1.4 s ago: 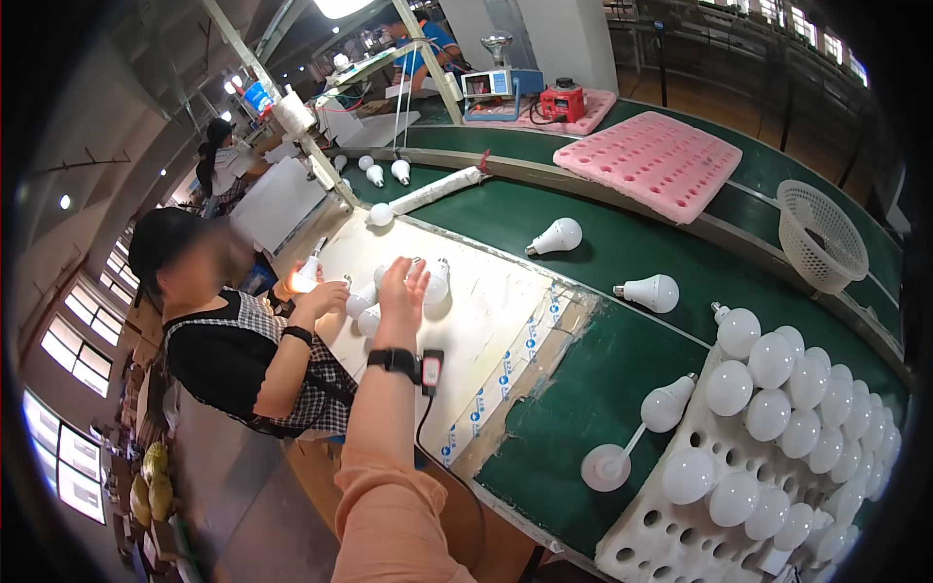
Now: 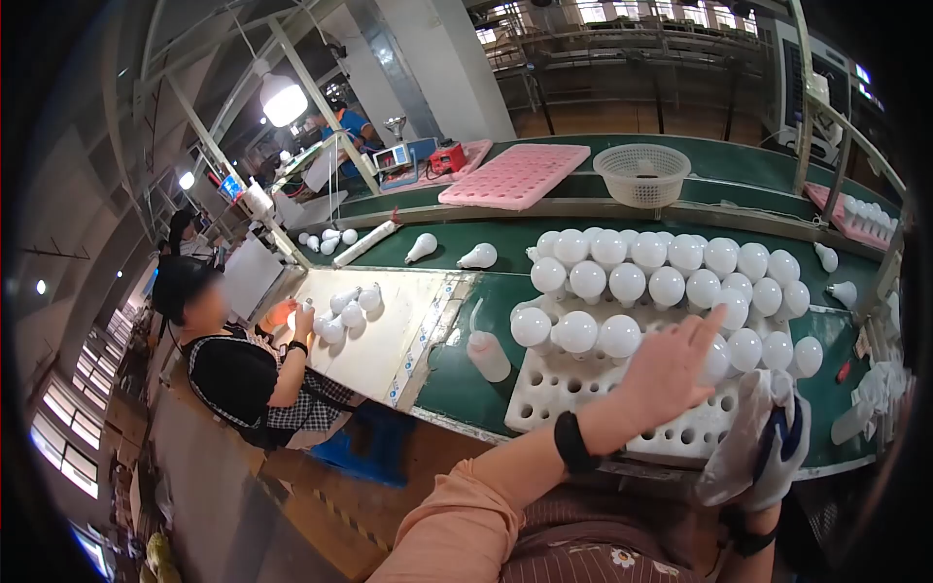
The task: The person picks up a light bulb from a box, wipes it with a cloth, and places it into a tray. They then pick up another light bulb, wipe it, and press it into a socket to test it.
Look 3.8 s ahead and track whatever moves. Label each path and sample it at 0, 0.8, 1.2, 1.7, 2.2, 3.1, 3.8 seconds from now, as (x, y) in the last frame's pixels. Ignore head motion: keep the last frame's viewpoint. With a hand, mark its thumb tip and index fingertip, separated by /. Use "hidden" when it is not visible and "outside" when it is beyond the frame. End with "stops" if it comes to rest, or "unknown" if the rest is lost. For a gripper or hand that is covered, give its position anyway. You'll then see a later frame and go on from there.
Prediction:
white light bulb: (707, 360) (602, 415) (599, 421) (610, 421) (620, 422) stops
white wiping cloth: (741, 434) (766, 365) stops
left hand: (704, 387)/(714, 311) (604, 440)/(591, 393) (602, 447)/(593, 394) (603, 450)/(608, 396) (607, 448)/(610, 395) (615, 455)/(616, 395) (614, 451)/(614, 389)
right hand: (766, 424)/(780, 386) (677, 369)/(699, 332) (625, 443)/(623, 401) (637, 453)/(635, 412) (660, 441)/(657, 404) (665, 451)/(664, 412) (656, 446)/(652, 409)

